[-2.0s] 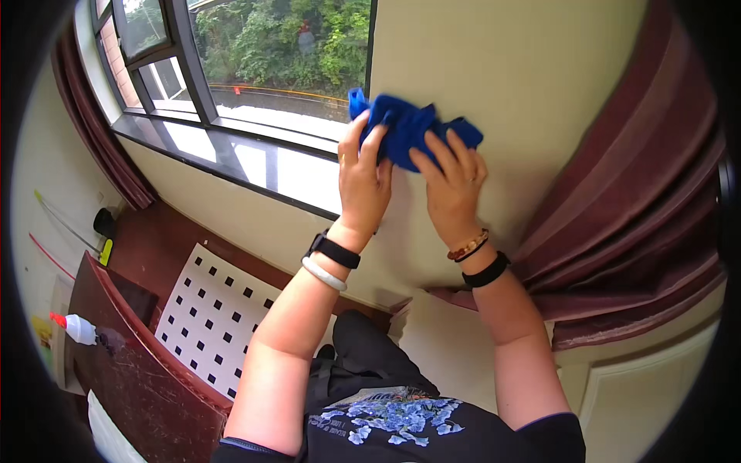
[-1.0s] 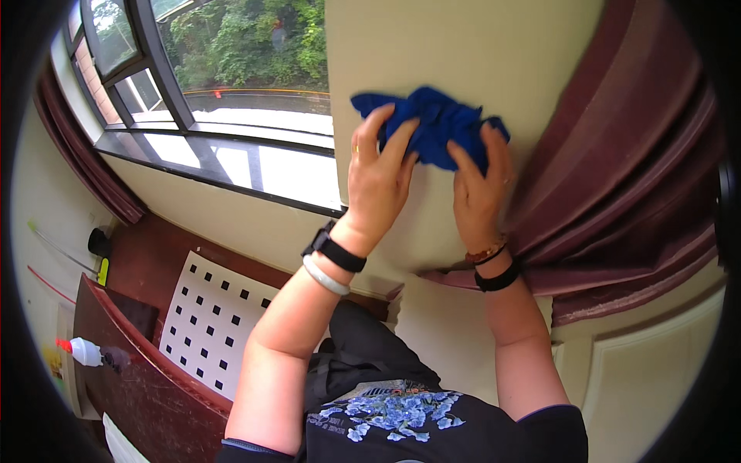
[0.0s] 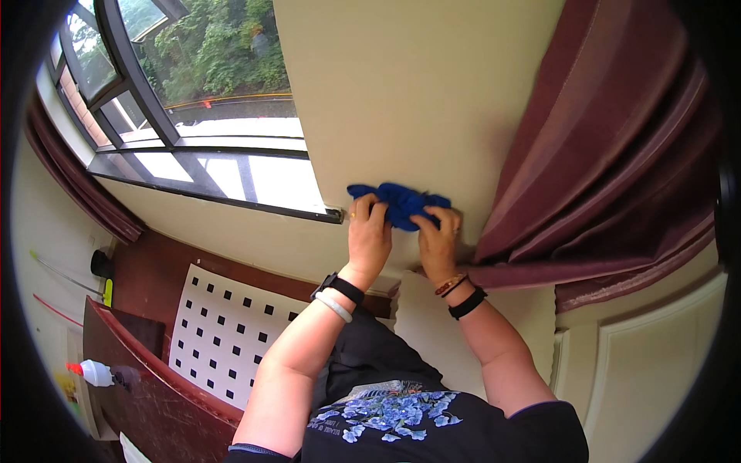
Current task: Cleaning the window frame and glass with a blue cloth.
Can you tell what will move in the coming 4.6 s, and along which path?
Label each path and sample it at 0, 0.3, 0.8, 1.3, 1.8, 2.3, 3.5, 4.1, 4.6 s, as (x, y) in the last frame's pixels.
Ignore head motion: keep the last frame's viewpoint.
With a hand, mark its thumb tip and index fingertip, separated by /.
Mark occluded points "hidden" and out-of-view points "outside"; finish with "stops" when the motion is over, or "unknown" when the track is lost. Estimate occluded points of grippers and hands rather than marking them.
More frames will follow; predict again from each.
blue cloth: (401, 204) (467, 129) (444, 211) (426, 247) (435, 219) (409, 253) (394, 211) (353, 249) (360, 232)
left hand: (383, 222)/(386, 205) (437, 155)/(452, 115) (428, 227)/(439, 212) (409, 256)/(414, 249) (418, 230)/(421, 209) (394, 269)/(394, 253) (391, 227)/(390, 212) (340, 257)/(336, 252) (360, 242)/(353, 234)
right hand: (422, 230)/(413, 217) (491, 170)/(484, 147) (458, 236)/(452, 225) (438, 264)/(433, 253) (447, 244)/(448, 231) (424, 271)/(423, 260) (399, 237)/(406, 225) (370, 260)/(366, 251) (362, 243)/(353, 232)

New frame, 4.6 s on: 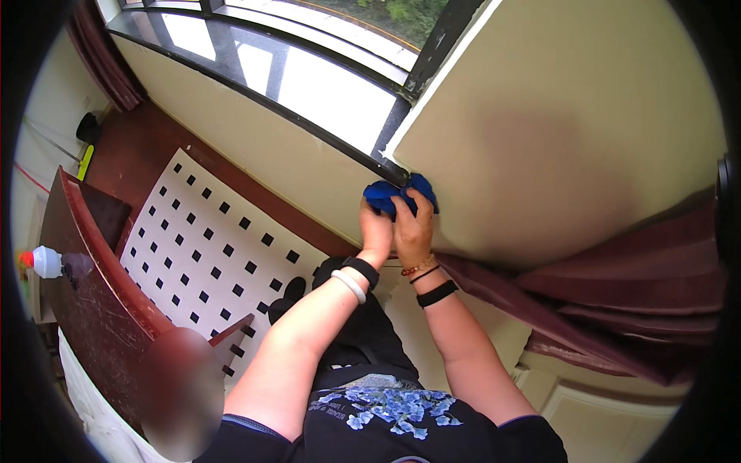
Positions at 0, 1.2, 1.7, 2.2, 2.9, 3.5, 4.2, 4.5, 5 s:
blue cloth: (397, 194) (441, 216) (438, 231) (389, 206) (479, 66) (441, 90) outside hidden hidden
left hand: (388, 203)/(384, 191) (424, 227)/(426, 210) (433, 255)/(445, 240) (384, 206)/(380, 206) (463, 107)/(476, 57) (432, 126)/(443, 77) (470, 16)/outside unknown
right hand: (399, 211)/(396, 196) (460, 242)/(466, 231) (437, 243)/(446, 237) (397, 221)/(401, 211) (490, 132)/(502, 98) (442, 155)/(461, 116) (519, 78)/(583, 46) unknown

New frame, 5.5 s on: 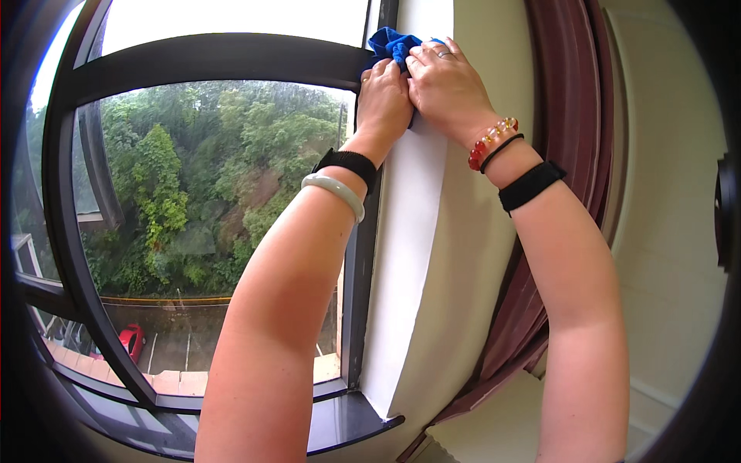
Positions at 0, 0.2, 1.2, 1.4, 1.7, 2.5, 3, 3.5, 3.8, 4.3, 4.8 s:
blue cloth: (402, 53) (402, 73) (408, 116) (403, 122) (398, 155) (379, 259) (391, 178) (377, 275) (371, 318) (384, 252) (366, 344)
left hand: (406, 77)/(403, 69) (405, 102)/(403, 89) (405, 136)/(395, 96) (405, 152)/(393, 118) (400, 194)/(390, 159) (381, 292)/(375, 265) (398, 219)/(389, 186) (386, 309)/(377, 283) (380, 345)/(374, 322) (389, 287)/(385, 257) (385, 362)/(379, 345)
right hand: (414, 77)/(413, 59) (415, 105)/(413, 83) (433, 135)/(423, 108) (430, 141)/(418, 119) (422, 189)/(413, 165) (407, 301)/(394, 281) (420, 219)/(409, 195) (401, 322)/(392, 302) (395, 356)/(384, 340) (409, 293)/(401, 271) (388, 376)/(380, 361)

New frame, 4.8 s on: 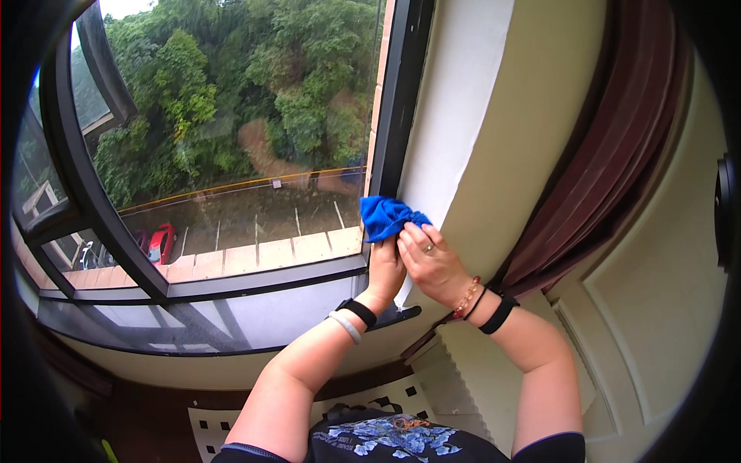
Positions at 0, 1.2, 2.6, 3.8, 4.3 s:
blue cloth: (389, 218) (379, 253) outside (400, 17) outside
left hand: (407, 241)/(403, 221) (393, 268)/(387, 252) outside (398, 30)/outside outside
right hand: (409, 258)/(402, 239) (394, 286)/(389, 266) outside (428, 32)/(430, 22) outside

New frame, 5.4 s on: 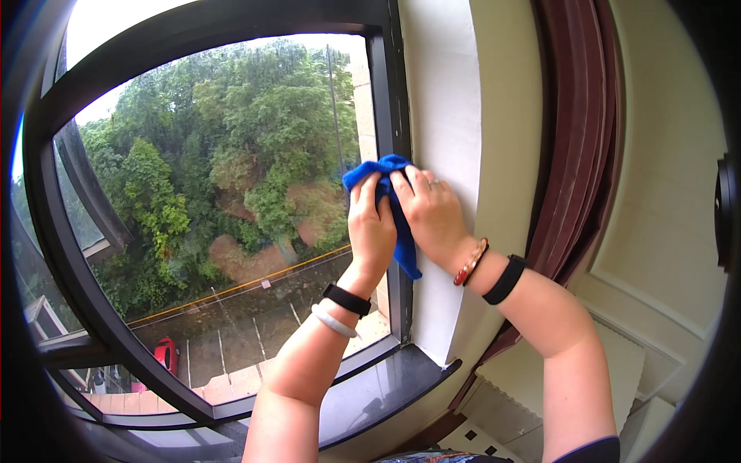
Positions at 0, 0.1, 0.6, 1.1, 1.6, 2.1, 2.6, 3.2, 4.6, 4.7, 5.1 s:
blue cloth: (388, 192) (381, 166) (383, 155) (389, 253) (386, 202) (390, 269) (392, 315) (391, 302) (356, 12) (364, 18) (366, 9)
left hand: (380, 194)/(374, 169) (376, 168)/(368, 140) (377, 171)/(378, 139) (386, 268)/(384, 243) (384, 219)/(378, 191) (391, 289)/(385, 266) (389, 326)/(383, 308) (396, 315)/(383, 298) (354, 33)/outside (351, 27)/outside (355, 15)/outside
right hand: (405, 195)/(399, 168) (405, 168)/(399, 141) (406, 192)/(400, 153) (401, 285)/(402, 253) (410, 231)/(406, 198) (399, 299)/(405, 271) (404, 336)/(405, 315) (399, 327)/(405, 302) (381, 29)/outside (377, 31)/outside (371, 21)/outside

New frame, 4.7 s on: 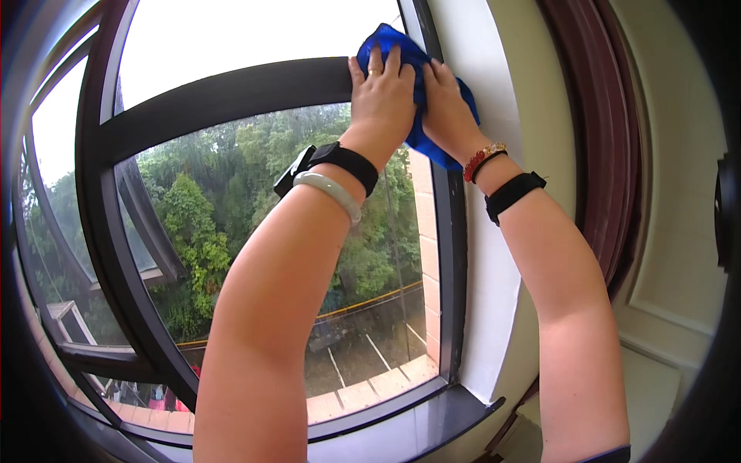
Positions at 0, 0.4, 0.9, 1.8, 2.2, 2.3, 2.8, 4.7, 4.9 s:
blue cloth: (416, 87) (415, 77) (410, 81) (235, 94) (142, 129) (125, 139) (116, 152) (377, 93) (405, 90)
left hand: (405, 96)/(406, 61) (407, 83)/(410, 55) (397, 85)/(398, 56) (218, 112)/(216, 71) (128, 148)/(124, 111) (115, 153)/(110, 118) (113, 170)/(96, 137) (353, 92)/(364, 55) (387, 90)/(401, 56)
right hand: (427, 98)/(428, 64) (420, 88)/(421, 60) (409, 87)/(412, 60) (239, 102)/(238, 66) (145, 140)/(138, 103) (129, 148)/(124, 112) (121, 163)/(107, 135) (396, 90)/(380, 60) (414, 87)/(405, 56)

